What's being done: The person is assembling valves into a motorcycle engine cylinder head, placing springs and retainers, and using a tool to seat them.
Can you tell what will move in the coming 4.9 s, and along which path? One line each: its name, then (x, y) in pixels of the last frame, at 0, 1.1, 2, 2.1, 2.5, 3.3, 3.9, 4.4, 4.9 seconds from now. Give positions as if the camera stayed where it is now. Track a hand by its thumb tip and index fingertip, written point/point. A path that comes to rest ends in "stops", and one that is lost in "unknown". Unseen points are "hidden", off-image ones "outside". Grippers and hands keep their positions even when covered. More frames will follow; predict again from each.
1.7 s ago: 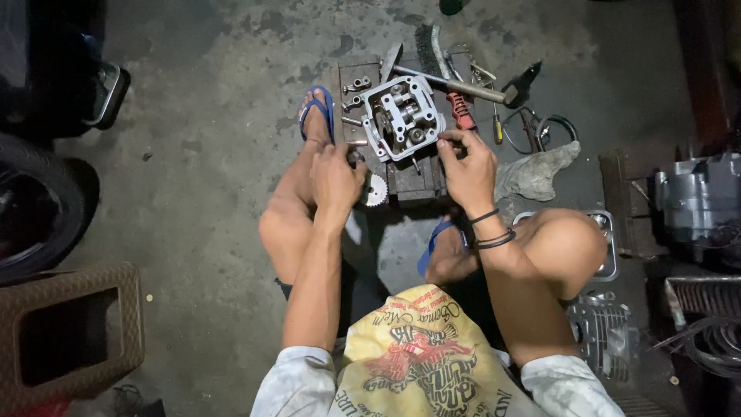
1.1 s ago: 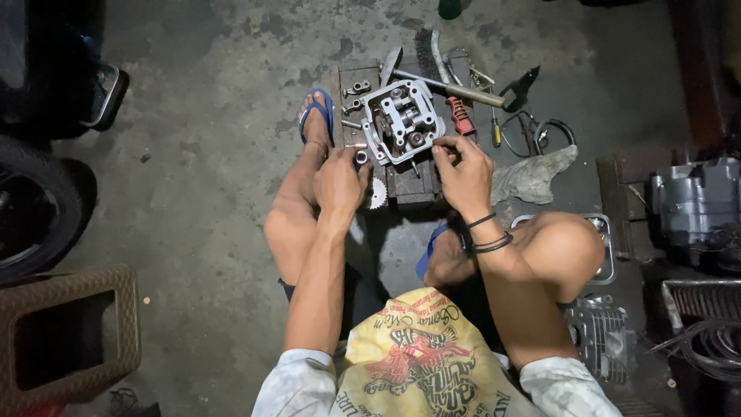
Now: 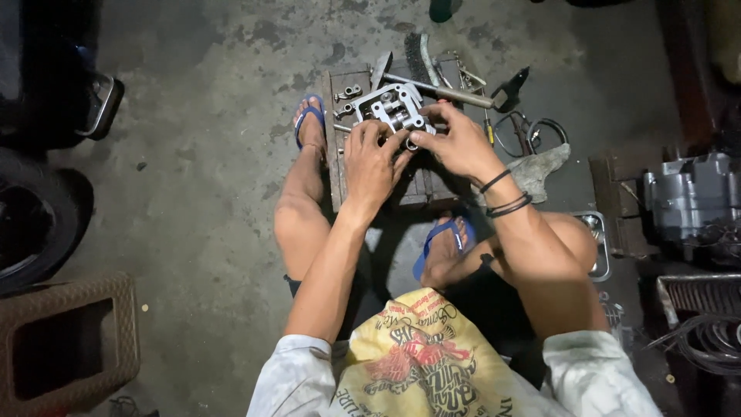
steel socket: (412, 144) (414, 140) hidden hidden hidden hidden hidden (398, 127) (427, 126)
left hand: (409, 150)/(404, 136) (411, 146)/(410, 128) (420, 159)/(380, 103) (418, 149)/(382, 102) (419, 139)/(396, 108) (412, 139)/(383, 118) (418, 135)/(397, 107) (400, 148)/(397, 116) (425, 142)/(401, 117)
right hand: (413, 136)/(423, 109) (411, 94)/(420, 91) (373, 91)/(387, 99) (374, 89)/(389, 98) (383, 99)/(393, 98) (378, 98)/(397, 94) (378, 99)/(391, 96) (402, 99)/(388, 116) (479, 55)/(433, 75)

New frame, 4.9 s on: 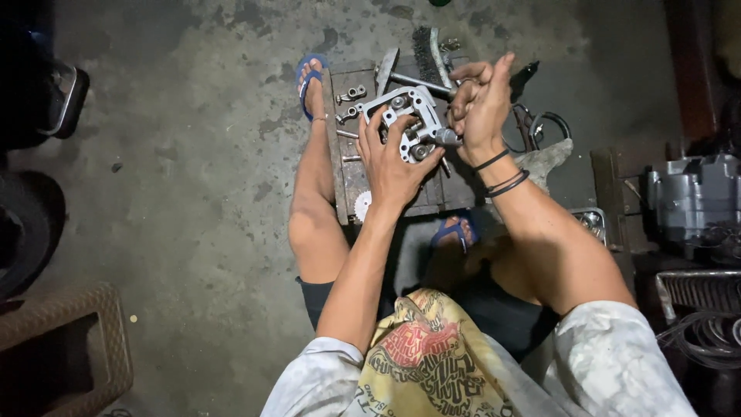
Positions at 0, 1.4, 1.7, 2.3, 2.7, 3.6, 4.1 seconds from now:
aluminium cylinder head: (404, 124) (415, 124) (417, 113) (419, 104) (419, 105) (409, 125) (407, 125)
steel socket: (446, 137) (448, 188) (452, 187) (462, 183) (469, 180) (445, 157) (427, 152)
left hand: (438, 149)/(413, 122) (422, 167)/(411, 104) (426, 159)/(408, 90) (430, 147)/(405, 77) (430, 148)/(406, 78) (419, 169)/(405, 106) (420, 169)/(406, 108)
right hand: (509, 60)/(452, 79) (450, 188)/(445, 178) (457, 186)/(453, 185) (456, 181)/(451, 181) (458, 184)/(458, 169) (437, 165)/(442, 145) (418, 159)/(426, 139)

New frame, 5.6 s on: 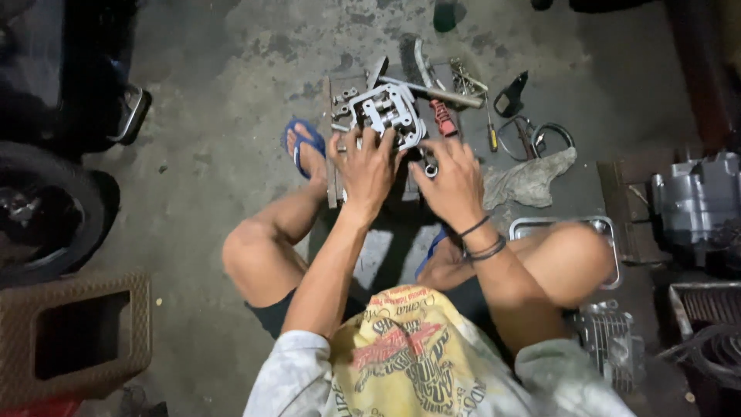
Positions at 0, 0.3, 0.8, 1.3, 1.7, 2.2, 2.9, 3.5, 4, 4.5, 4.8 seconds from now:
metal rocker arm: (342, 114) (342, 114) (342, 114) (342, 114) (342, 114) (346, 111) (351, 98) (381, 81) (368, 88) (380, 87) (381, 93)
left hand: (398, 153)/(389, 134) (352, 136)/(340, 142) (389, 129)/(345, 97) (355, 110)/(340, 102) (312, 108)/(315, 104) (342, 122)/(339, 105) (361, 101)/(357, 86) (380, 96)/(385, 84) (375, 96)/(368, 76) (369, 98)/(368, 75) (365, 93)/(370, 80)
right hand: (413, 168)/(422, 145) (423, 113)/(426, 96) (396, 119)/(412, 111) (408, 112)/(419, 107) (413, 95)/(427, 86) (413, 82)/(418, 68) (391, 92)/(387, 73) (394, 91)/(389, 77) (385, 107)/(384, 84) (398, 92)/(394, 78) (405, 93)/(397, 80)

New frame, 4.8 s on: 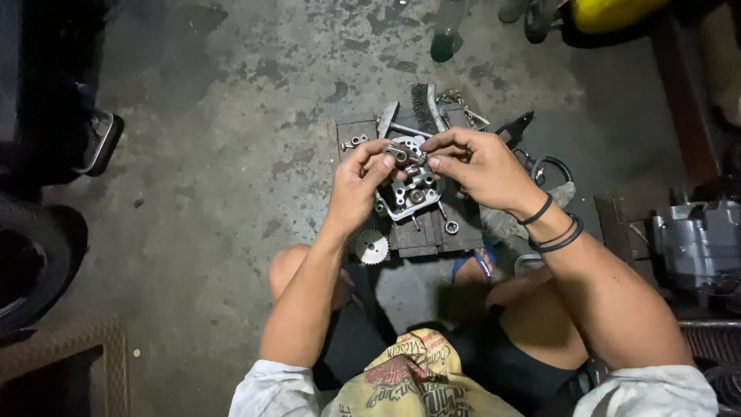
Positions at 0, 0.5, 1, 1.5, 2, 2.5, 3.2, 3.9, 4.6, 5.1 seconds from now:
metal rocker arm: (404, 154) (415, 165) (416, 179) (418, 193) (412, 184) (411, 182) (413, 192) stops
left hand: (390, 158)/(393, 141) (403, 167)/(404, 146) (406, 177)/(411, 156) (366, 156)/(362, 138) (400, 184)/(405, 167) (402, 185)/(407, 167) (379, 170)/(379, 153) (385, 179)/(384, 158) stops
right hand: (435, 160)/(425, 145) (437, 176)/(432, 157) (432, 181)/(426, 183) (420, 199)/(421, 200) (423, 192)/(426, 192) (418, 194)/(429, 193) (416, 198)/(431, 193) (430, 207)/(431, 192) (426, 202)/(432, 198) (429, 202)/(428, 192)

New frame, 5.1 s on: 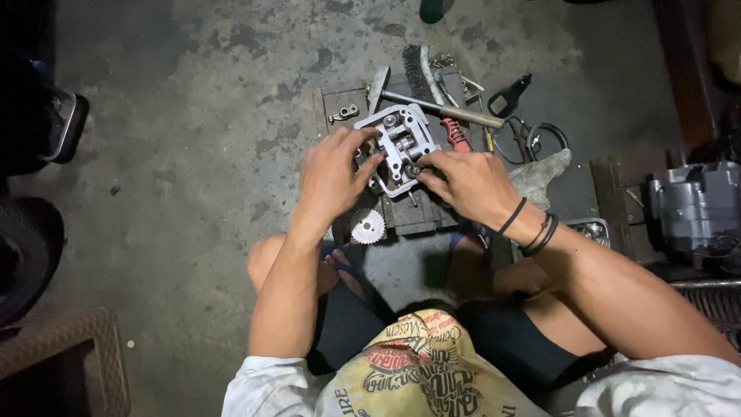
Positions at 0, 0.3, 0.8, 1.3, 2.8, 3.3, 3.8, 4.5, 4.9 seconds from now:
steel rocker shaft pin: hidden hidden hidden (350, 176) (384, 151) (350, 133) (367, 140) (374, 150) (372, 176)
black oil bottle with nozzle: (508, 97) (508, 97) (508, 97) (508, 97) (508, 97) (508, 97) (510, 98) (468, 120) (430, 143)
left hand: (379, 159)/(377, 135) (375, 159)/(374, 135) (359, 152)/(356, 130) (341, 184)/(333, 185) (382, 158)/(372, 145) (344, 121)/(338, 109) (378, 148)/(364, 120) (377, 173)/(365, 130) (380, 200)/(368, 153)
right hand: (426, 177)/(425, 167) (425, 174)/(422, 164) (425, 176)/(422, 165) (421, 182)/(420, 163) (399, 147)/(397, 141) (586, 37)/(593, 31) (506, 102)/(522, 97) (497, 123)/(473, 87) (469, 127)/(432, 107)

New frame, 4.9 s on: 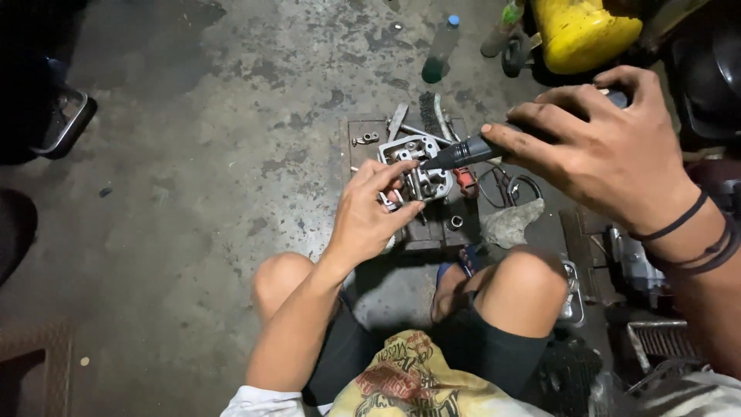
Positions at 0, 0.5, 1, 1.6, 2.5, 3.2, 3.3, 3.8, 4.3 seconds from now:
steel rocker shaft pin: (415, 183) (415, 187) (419, 188) (416, 185) (418, 172) (445, 168) (446, 169) (447, 165) (453, 176)
black oil bottle with nozzle: (498, 141) (495, 148) (498, 149) (494, 155) (519, 160) (479, 184) (482, 182) hidden hidden
left hand: (420, 203)/(414, 162) (418, 206)/(417, 166) (422, 209)/(420, 167) (419, 205)/(414, 163) (429, 188)/(417, 148) (453, 186)/(443, 145) (453, 186)/(442, 145) (450, 180)/(442, 143) (446, 189)/(429, 142)
right hand: (510, 144)/(486, 124) (515, 144)/(479, 127) (518, 144)/(481, 130) (508, 161)/(480, 138) (511, 165)/(528, 163) (476, 193)/(491, 174) (480, 192)/(498, 171) (466, 179)/(463, 166) (460, 186)/(454, 179)

